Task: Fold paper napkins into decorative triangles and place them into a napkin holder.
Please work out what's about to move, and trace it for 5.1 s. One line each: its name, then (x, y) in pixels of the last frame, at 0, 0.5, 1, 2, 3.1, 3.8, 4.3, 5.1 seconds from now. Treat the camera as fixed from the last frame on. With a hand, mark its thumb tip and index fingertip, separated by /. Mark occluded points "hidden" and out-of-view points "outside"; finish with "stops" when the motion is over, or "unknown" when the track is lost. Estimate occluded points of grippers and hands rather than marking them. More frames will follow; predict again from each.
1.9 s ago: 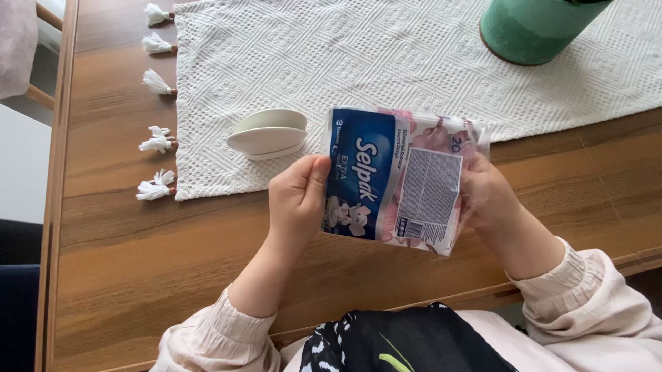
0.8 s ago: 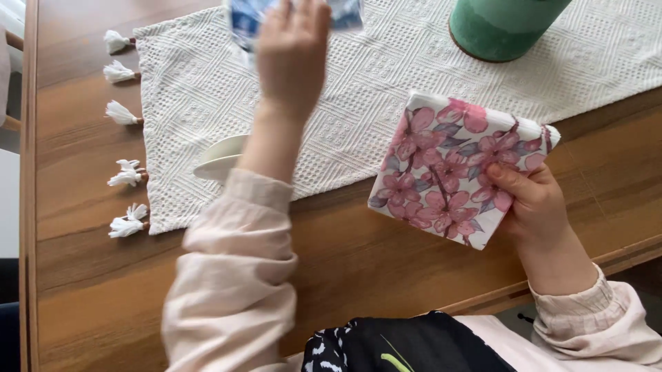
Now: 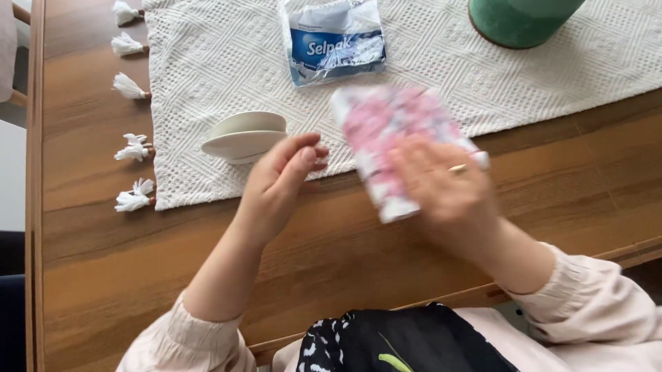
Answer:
stack of pink floral napkins: (405, 150) (366, 168) (360, 175) (376, 129) (359, 86) (371, 85) stops
pink floral paper napkin: hidden hidden hidden hidden (359, 77) (339, 196) (350, 199) (366, 190)
left hand: (310, 156)/(322, 137) (348, 191)/(343, 167) (367, 241)/(328, 157) (359, 142)/(349, 102) (352, 133)/(351, 129) (334, 257)/(334, 244) (329, 273)/(331, 249) (363, 225)/(357, 226)
right hand: (394, 177)/(392, 159) (364, 207)/(356, 176) (386, 237)/(379, 155) (398, 183)/(395, 136) (376, 132)/(373, 120) (388, 233)/(370, 217) (410, 243)/(396, 228) (403, 248)/(397, 217)

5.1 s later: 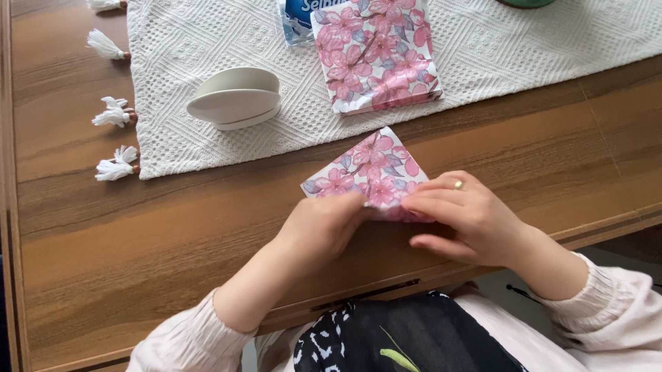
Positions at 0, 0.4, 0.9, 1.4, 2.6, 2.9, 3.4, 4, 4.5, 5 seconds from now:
pink floral paper napkin: (370, 178) (384, 175) (385, 187) (387, 189) (395, 187) (401, 187) (398, 187) (401, 191) (390, 180) (390, 176)
left hand: (366, 216)/(360, 216) (362, 196)/(348, 200) (358, 185)/(346, 187) (360, 179)/(343, 182) (383, 206)/(394, 180) (392, 213)/(398, 170) (393, 257)/(384, 179) (357, 236)/(358, 199) (370, 213)/(375, 198) (374, 203)/(371, 196)
right hand: (410, 241)/(404, 208) (422, 180)/(417, 183) (416, 178)/(432, 188) (424, 174)/(437, 187) (420, 173)/(435, 181) (420, 190)/(415, 169) (403, 286)/(419, 192) (436, 252)/(456, 188) (407, 205)/(401, 193) (419, 196)/(409, 191)

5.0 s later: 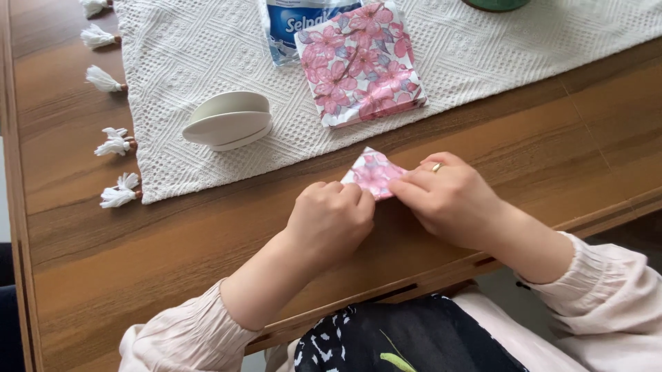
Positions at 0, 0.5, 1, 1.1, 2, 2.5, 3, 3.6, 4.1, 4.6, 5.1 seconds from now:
pink floral paper napkin: (374, 177) (358, 198) (353, 191) (353, 191) (362, 204) (359, 207) (280, 154) (201, 102) (203, 103) (211, 104) (211, 104)
left hand: (361, 204)/(358, 197) (315, 186)/(310, 175) (358, 212)/(349, 180) (369, 218)/(347, 178) (336, 198)/(321, 184) (346, 193)/(343, 171) (269, 206)/(266, 168) (166, 132)/(166, 121) (166, 141)/(165, 135) (138, 153)/(112, 114) (264, 214)/(270, 210)
right hand: (403, 193)/(393, 189) (388, 166)/(378, 148) (361, 205)/(347, 181) (363, 214)/(349, 177) (385, 240)/(385, 161) (388, 214)/(376, 170) (339, 145)/(337, 146) (253, 103)/(244, 98) (264, 102)/(256, 100) (352, 123)/(346, 91) (363, 121)/(364, 105)

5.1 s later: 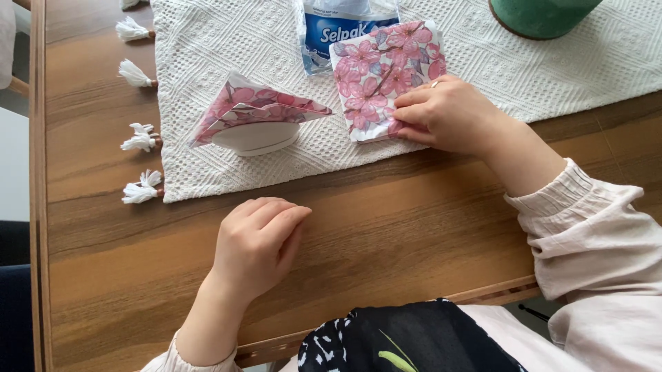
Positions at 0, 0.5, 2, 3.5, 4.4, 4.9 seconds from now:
pink floral paper napkin: hidden (392, 78) (389, 77) (387, 216) (381, 214) (379, 213)
left hand: (302, 218)/(308, 214) (298, 214)/(307, 213) (304, 214)/(316, 206) (352, 233)/(352, 223) (342, 231)/(337, 220) (340, 234)/(337, 228)
right hand: (397, 133)/(399, 118) (357, 144)/(360, 135) (384, 130)/(387, 129) (419, 205)/(412, 195) (416, 206)/(409, 192) (414, 204)/(409, 199)

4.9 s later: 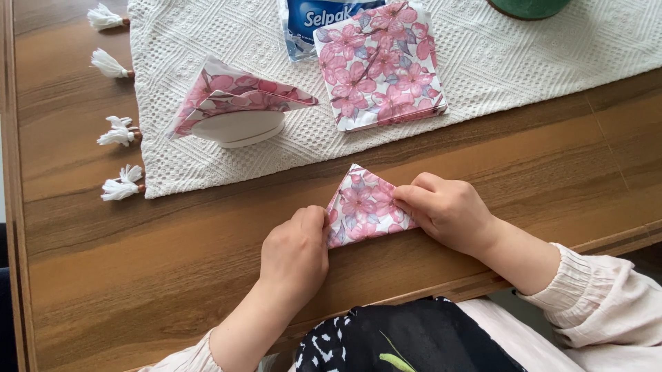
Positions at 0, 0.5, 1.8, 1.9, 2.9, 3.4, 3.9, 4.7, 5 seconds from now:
pink floral paper napkin: (236, 96) (236, 96) (236, 96) (236, 96) (236, 96) (236, 96) (236, 96) (190, 84) (191, 92)
pink floral paper napkin: (365, 210) (365, 209) (361, 199) (362, 200) (369, 205) (383, 213) (334, 173) (209, 108) (208, 108)
left hand: (325, 232)/(322, 226) (323, 230)/(323, 224) (376, 299)/(357, 218) (376, 299)/(357, 219) (353, 201)/(331, 182) (357, 213)/(351, 180) (193, 147)/(159, 110) (167, 140)/(162, 133) (163, 143)/(164, 131)
right hand: (401, 200)/(395, 195) (404, 201)/(390, 194) (375, 294)/(370, 216) (382, 298)/(376, 214) (413, 289)/(415, 205) (419, 266)/(425, 187) (380, 177)/(365, 171) (246, 101)/(235, 97) (249, 105)/(240, 96)

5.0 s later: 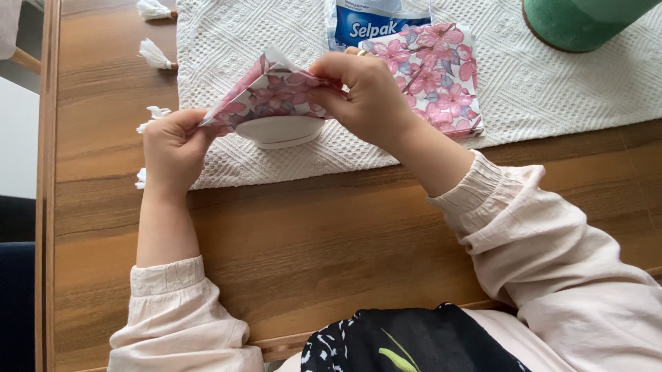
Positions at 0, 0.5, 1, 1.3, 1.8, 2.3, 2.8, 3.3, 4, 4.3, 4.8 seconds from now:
pink floral paper napkin: (248, 81) (272, 78) (275, 77) (278, 77) (277, 80) (275, 74) stops
pink floral paper napkin: hidden hidden hidden hidden hidden hidden (409, 77) (417, 149) (401, 217) (392, 207) (389, 207)
left hand: (218, 125)/(221, 114) (224, 125)/(219, 118) (227, 127)/(219, 123) (228, 125)/(209, 115) (233, 131)/(221, 116) (232, 153)/(228, 142) (285, 194)/(288, 187) (367, 218)/(375, 208) (380, 263)/(385, 242) (360, 243)/(367, 232) (347, 226)/(348, 229)
right hand: (310, 94)/(305, 85) (305, 105)/(311, 102) (331, 99)/(337, 95) (331, 107)/(330, 92) (336, 109)/(330, 99) (379, 135)/(381, 120) (386, 129)/(389, 126) (435, 202)/(425, 200) (441, 267)/(427, 250) (438, 225)/(432, 212) (439, 223)/(439, 177)

